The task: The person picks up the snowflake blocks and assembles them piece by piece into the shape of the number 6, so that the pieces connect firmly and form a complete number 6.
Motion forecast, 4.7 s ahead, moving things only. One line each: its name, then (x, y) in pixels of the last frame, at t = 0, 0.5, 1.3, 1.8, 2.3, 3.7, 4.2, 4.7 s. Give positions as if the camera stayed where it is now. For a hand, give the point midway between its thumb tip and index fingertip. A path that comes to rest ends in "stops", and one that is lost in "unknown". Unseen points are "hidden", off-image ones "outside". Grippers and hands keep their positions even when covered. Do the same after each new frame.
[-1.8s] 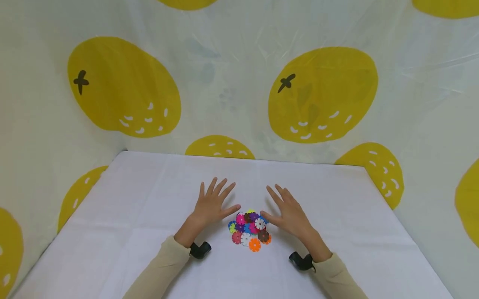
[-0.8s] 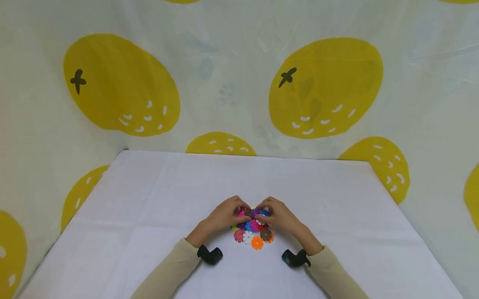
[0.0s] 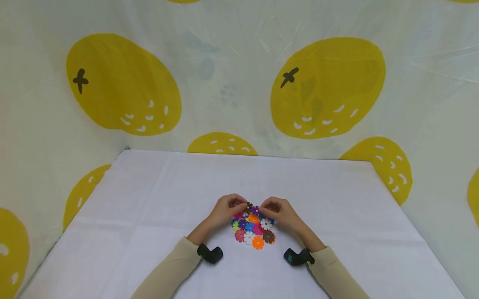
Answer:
purple snowflake block: (256, 210) (257, 207) (258, 210) (257, 209) (253, 203) stops
right hand: (265, 211) (265, 207) (265, 212) (264, 210) (262, 215) (258, 219) stops

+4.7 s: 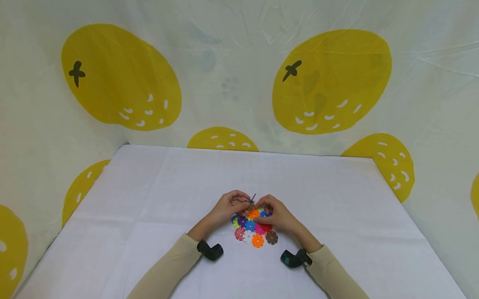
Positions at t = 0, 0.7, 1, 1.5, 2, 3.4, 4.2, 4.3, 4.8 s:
purple snowflake block: (253, 198) (253, 198) (254, 198) (256, 200) (256, 203) (256, 205) (255, 206) (255, 205) (252, 207)
orange snowflake block: (254, 214) (259, 207) (262, 201) (264, 197) (264, 199) (262, 201) (261, 201) (261, 201) (257, 201)
right hand: (260, 215) (265, 203) (269, 197) (272, 194) (270, 194) (268, 198) (267, 198) stops

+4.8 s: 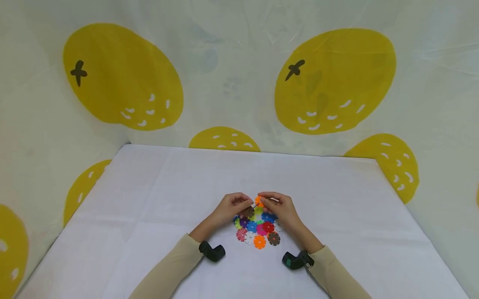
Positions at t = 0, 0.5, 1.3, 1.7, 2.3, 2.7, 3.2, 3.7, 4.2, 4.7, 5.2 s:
brown snowflake block: (249, 213) (246, 221) (247, 221) (247, 220) (247, 219) (246, 219) (245, 221) stops
neon yellow snowflake block: (258, 212) (258, 212) (259, 209) (260, 207) (262, 200) (261, 197) (261, 199) (261, 200) (259, 201) stops
right hand: (266, 198) (260, 201) (262, 208) (263, 208) (266, 200) (267, 199) (265, 201) stops

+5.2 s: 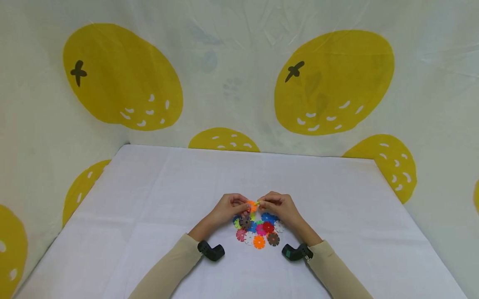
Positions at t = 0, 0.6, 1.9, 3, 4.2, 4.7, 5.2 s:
white snowflake block: (278, 227) (278, 227) (278, 225) (271, 205) (266, 200) stops
right hand: (264, 203) (264, 205) (276, 223) (276, 201) (272, 196) (270, 198) (269, 200)

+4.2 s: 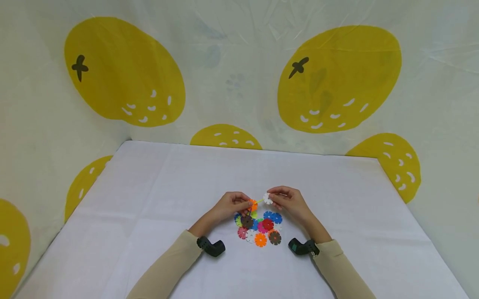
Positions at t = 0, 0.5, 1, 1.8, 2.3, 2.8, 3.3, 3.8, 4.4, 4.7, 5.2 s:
brown snowflake block: (247, 222) (246, 222) (245, 222) (247, 220) (253, 231) (255, 235) (257, 234) (257, 235) (257, 236) stops
purple snowflake block: (249, 213) (249, 213) (248, 214) (249, 212) (251, 223) (251, 227) (252, 226) (252, 226) (253, 228) stops
orange snowflake block: (253, 205) (252, 206) (252, 207) (253, 204) (249, 214) (248, 217) stops
neon yellow snowflake block: (259, 201) (259, 203) (259, 203) (258, 200) (254, 207) (252, 210) stops
white snowflake block: (268, 199) (266, 200) (266, 201) (264, 195) (258, 200) (255, 202) (254, 200) (254, 201) stops
red snowflake block: (268, 224) (268, 224) (268, 224) (268, 224) (268, 224) (268, 224) (268, 224) (267, 220) (267, 203) stops
right hand: (274, 195) (272, 197) (271, 198) (272, 193) (268, 198) (265, 201) (270, 220) (272, 221) (275, 204) (275, 201) (271, 203)

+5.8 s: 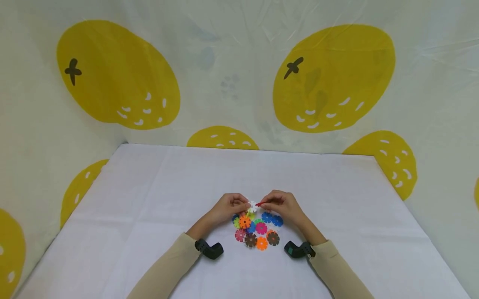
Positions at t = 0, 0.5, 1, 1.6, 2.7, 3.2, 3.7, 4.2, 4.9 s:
brown snowflake block: (250, 240) (250, 241) (252, 236) (253, 236) (254, 236) (253, 237) (250, 240) (250, 239) (254, 226)
purple snowflake block: (247, 232) (247, 232) (247, 229) (249, 228) (249, 228) (248, 230) (246, 232) (246, 230) (248, 220)
orange snowflake block: (245, 222) (244, 222) (243, 220) (244, 220) (245, 220) (243, 222) (242, 224) (242, 222) (242, 213)
neon yellow snowflake block: (249, 213) (247, 214) (246, 211) (246, 211) (246, 212) (246, 213) (245, 215) (245, 214) (242, 205)
white snowflake block: (252, 207) (251, 208) (248, 205) (248, 205) (248, 205) (248, 207) (248, 209) (248, 207) (244, 198)
red snowflake block: (260, 203) (258, 203) (254, 199) (253, 199) (254, 199) (254, 201) (254, 203) (253, 202) (247, 191)
light blue snowflake block: (251, 227) (251, 227) (251, 227) (255, 218) (264, 197) (263, 200) (263, 202) (262, 200) (253, 186)
left hand: (255, 206) (255, 206) (254, 201) (253, 201) (254, 201) (254, 203) (254, 205) (254, 203) (247, 195)
right hand: (267, 205) (265, 206) (260, 213) (259, 217) (270, 195) (268, 195) (267, 198) (266, 196) (264, 221)

